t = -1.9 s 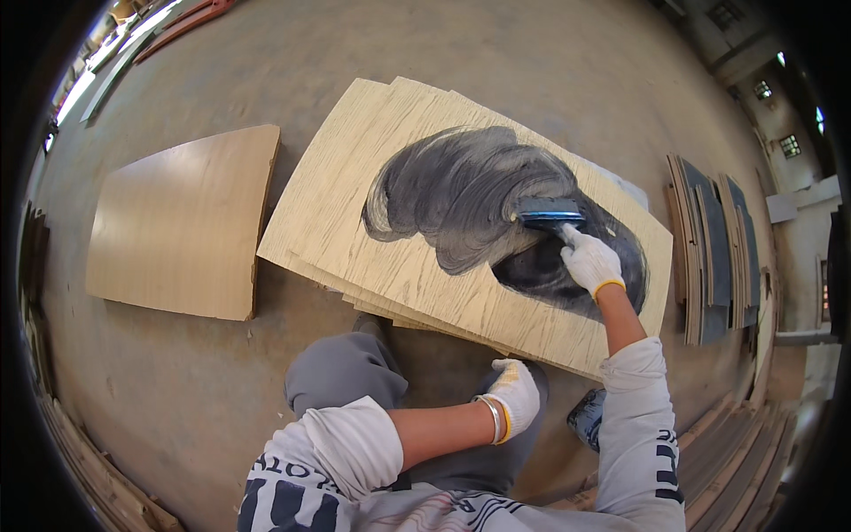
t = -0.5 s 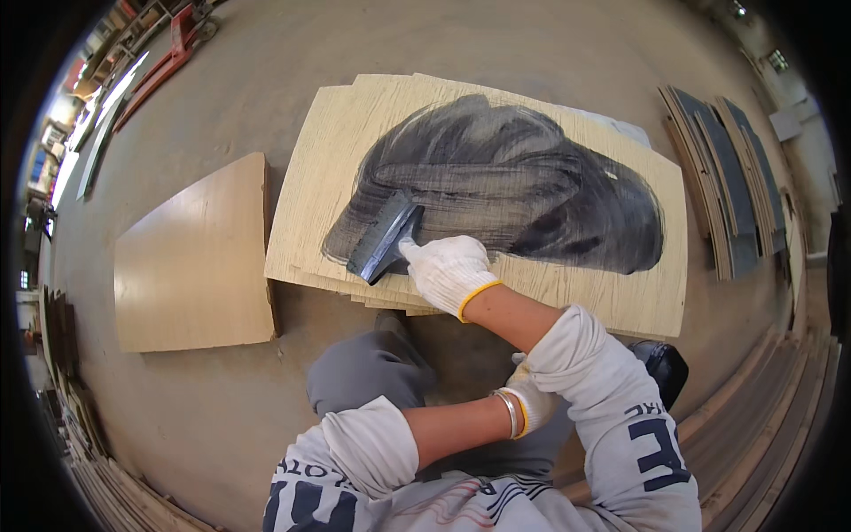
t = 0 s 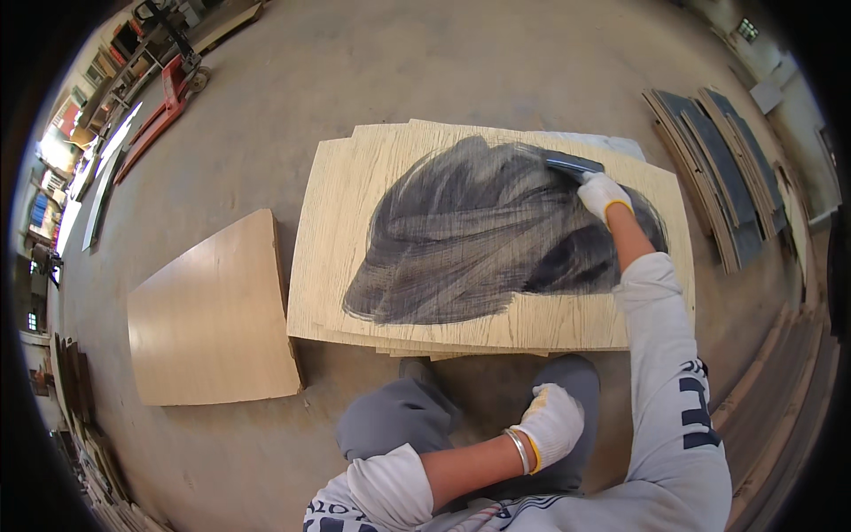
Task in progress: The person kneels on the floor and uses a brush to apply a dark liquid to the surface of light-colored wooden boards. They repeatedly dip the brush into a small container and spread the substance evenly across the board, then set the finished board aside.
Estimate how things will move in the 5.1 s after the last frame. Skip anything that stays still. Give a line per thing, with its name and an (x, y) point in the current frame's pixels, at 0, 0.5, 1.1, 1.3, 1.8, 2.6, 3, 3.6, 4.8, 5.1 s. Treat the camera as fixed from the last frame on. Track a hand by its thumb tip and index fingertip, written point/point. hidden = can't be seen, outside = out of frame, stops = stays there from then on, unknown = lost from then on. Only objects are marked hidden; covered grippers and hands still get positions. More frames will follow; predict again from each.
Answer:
wide paint brush: (574, 166) (554, 156) (449, 138) (404, 142) (384, 156) (396, 140) (372, 190) (365, 178) (352, 269) (347, 292)
left hand: (562, 424)/(560, 412) (560, 414)/(560, 400) (607, 429)/(616, 406) (607, 441)/(618, 419) (604, 436)/(615, 413) (594, 428)/(594, 417) (589, 402)/(580, 397) (594, 403)/(597, 396) (585, 411)/(576, 394) (596, 406)/(586, 387)
right hand: (587, 185)/(585, 182) (568, 170)/(569, 169) (443, 178)/(445, 176) (389, 168)/(393, 169) (385, 183)/(385, 177) (383, 146)/(392, 156) (403, 203)/(387, 187) (406, 169)/(391, 170) (386, 265)/(378, 256) (382, 290)/(370, 281)

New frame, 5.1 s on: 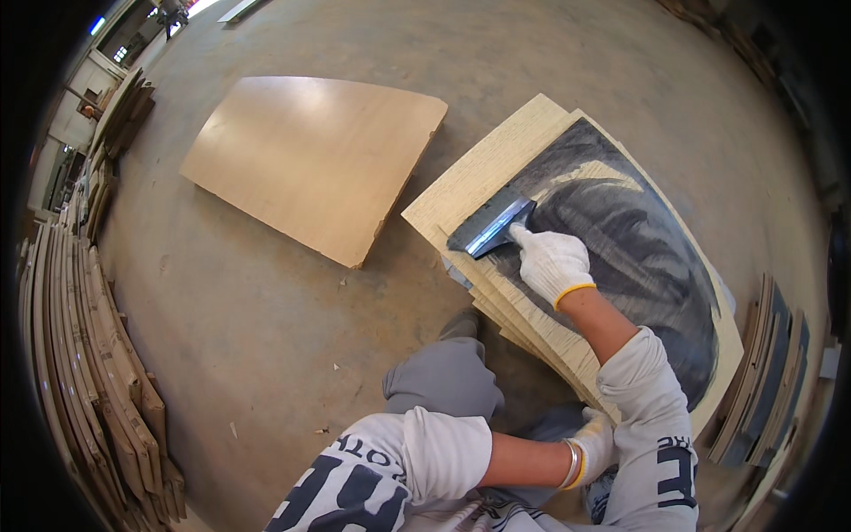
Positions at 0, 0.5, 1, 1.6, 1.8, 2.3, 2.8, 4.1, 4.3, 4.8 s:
wide paint brush: (499, 226) (568, 239) (554, 203) (647, 198) (605, 196) (569, 242) (622, 293) (520, 269) (567, 322) (606, 359)
left hand: (591, 468)/(594, 449) (577, 469)/(582, 451) (573, 467)/(579, 449) (571, 465)/(576, 450) (565, 466)/(572, 451) (566, 462)/(572, 447) (564, 468)/(574, 449) (563, 491)/(570, 476) (563, 484)/(569, 468) (557, 496)/(565, 482)
right hand: (532, 249)/(523, 234) (593, 267)/(586, 244) (586, 225)/(574, 218) (654, 218)/(654, 217) (620, 219)/(617, 212) (597, 273)/(590, 262) (682, 316)/(682, 304) (544, 234)/(546, 230) (600, 301)/(603, 296) (637, 345)/(639, 336)

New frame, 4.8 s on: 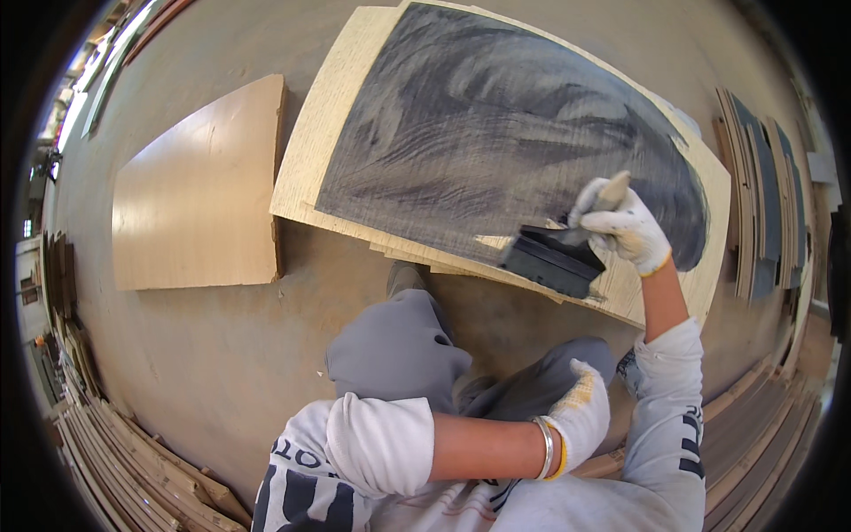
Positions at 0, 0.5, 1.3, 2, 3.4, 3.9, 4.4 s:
wide paint brush: (557, 254) (612, 284) (553, 259) (662, 307) (673, 305) (684, 302) (698, 259)
left hand: (573, 428)/(578, 406) (563, 423)/(581, 396) (565, 420)/(572, 400) (592, 403)/(604, 383) (698, 292)/(696, 283) (709, 292)/(705, 288) (716, 224)/(715, 233)
right hand: (590, 221)/(588, 209) (642, 262)/(642, 254) (553, 229)/(552, 216) (689, 278)/(690, 265) (687, 430)/(694, 424) (686, 431)/(693, 424) (688, 416)/(696, 410)

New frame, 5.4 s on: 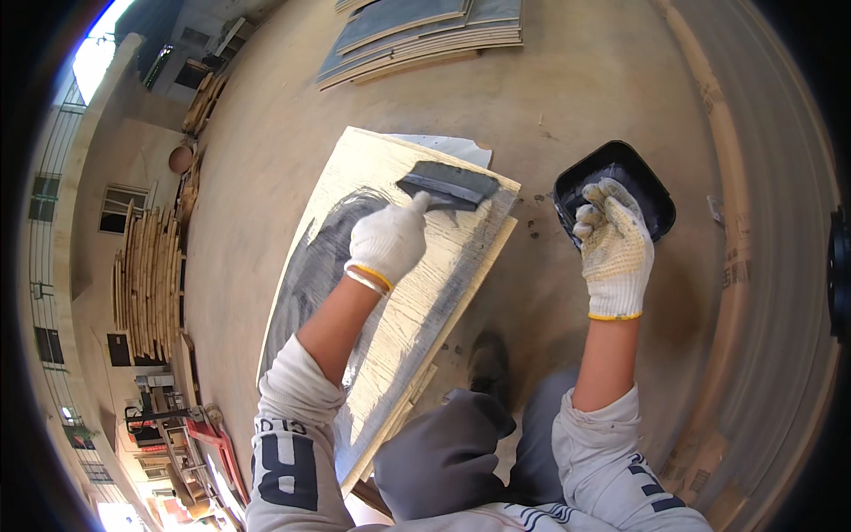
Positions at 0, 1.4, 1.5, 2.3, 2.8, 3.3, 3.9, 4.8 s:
wide paint brush: (445, 188) (353, 148) (366, 156) (390, 177) (356, 176) (342, 166) (336, 179) (329, 218)
left hand: (421, 222)/(423, 202) (329, 169)/(338, 156) (338, 180)/(348, 168) (365, 210)/(374, 189) (364, 194)/(366, 185) (362, 172)/(363, 171) (357, 184)/(358, 184) (335, 232)/(335, 230)
right hand: (615, 201)/(606, 186) (633, 204)/(626, 190) (635, 201)/(627, 188) (599, 202)/(588, 190) (597, 198)/(586, 187) (574, 198)/(564, 187) (567, 196)/(555, 184) (539, 200)/(528, 190)

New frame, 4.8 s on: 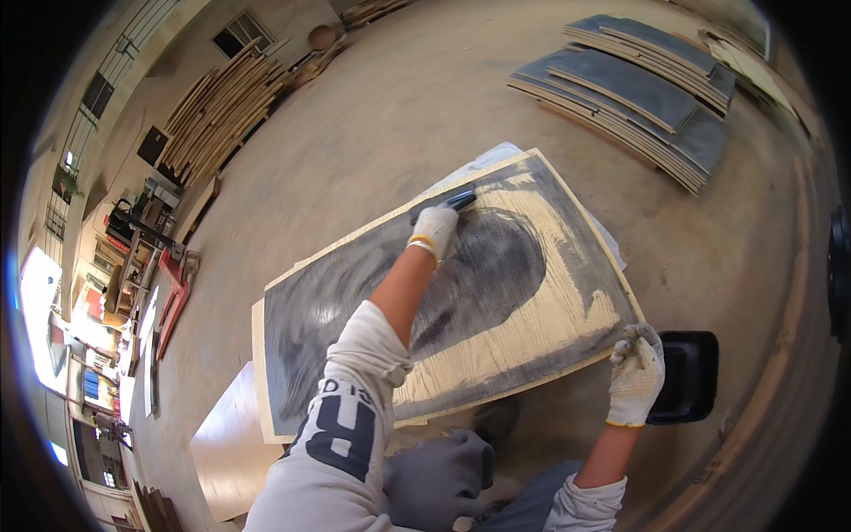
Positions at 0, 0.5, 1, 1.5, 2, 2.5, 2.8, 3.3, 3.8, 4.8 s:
wide paint brush: (449, 206) (478, 187) (501, 183) (481, 176) (503, 197) (449, 223) (457, 227) (436, 216) (472, 286) (503, 247)
left hand: (446, 223)/(445, 220) (480, 208)/(476, 207) (515, 196)/(518, 188) (510, 180)/(512, 181) (510, 226)/(510, 222) (433, 249)/(438, 229) (442, 249)/(444, 237) (460, 245)/(459, 238) (510, 305)/(513, 299) (443, 463)/(449, 421)
right hand: (645, 341)/(643, 327) (646, 340)/(645, 325) (664, 349)/(663, 336) (656, 349)/(655, 333) (662, 347)/(659, 332) (657, 346)/(655, 331) (668, 352)/(666, 337) (610, 324)/(599, 305) (514, 260)/(513, 253) (521, 258)/(522, 245)

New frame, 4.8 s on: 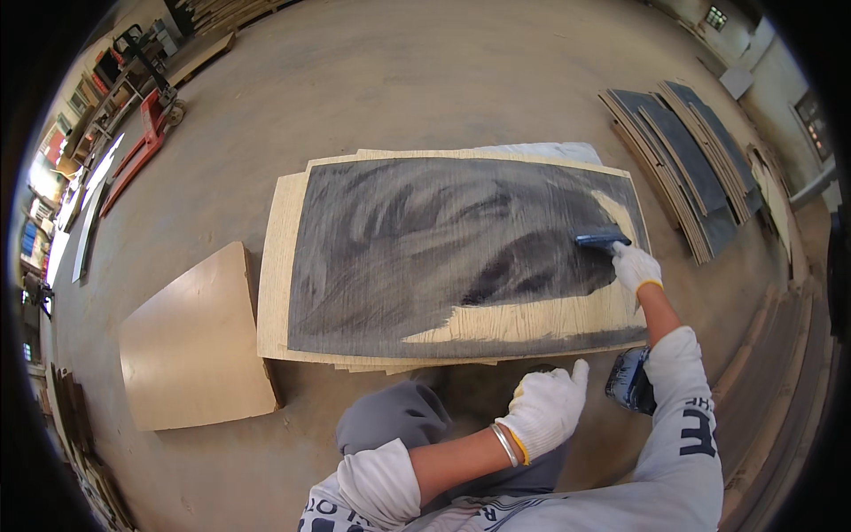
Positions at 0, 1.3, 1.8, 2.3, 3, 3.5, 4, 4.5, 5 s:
wide paint brush: (604, 241) (610, 241) (614, 271) (609, 257) (632, 233) (623, 258) (605, 261) (634, 229) (610, 213)
left hand: (562, 401)/(574, 365) (541, 422)/(561, 394) (542, 420)/(551, 386) (534, 423)/(545, 389) (542, 427)/(555, 395) (531, 424)/(543, 391) (534, 424)/(548, 393) (550, 415)/(563, 382) (545, 392)/(543, 379)
right hand: (618, 256)/(615, 246) (629, 256)/(626, 253) (606, 295)/(610, 279) (596, 241)/(601, 238) (624, 210)/(623, 209) (608, 235)/(612, 233) (588, 247)/(591, 244) (619, 206)/(621, 207) (609, 209)/(606, 217)

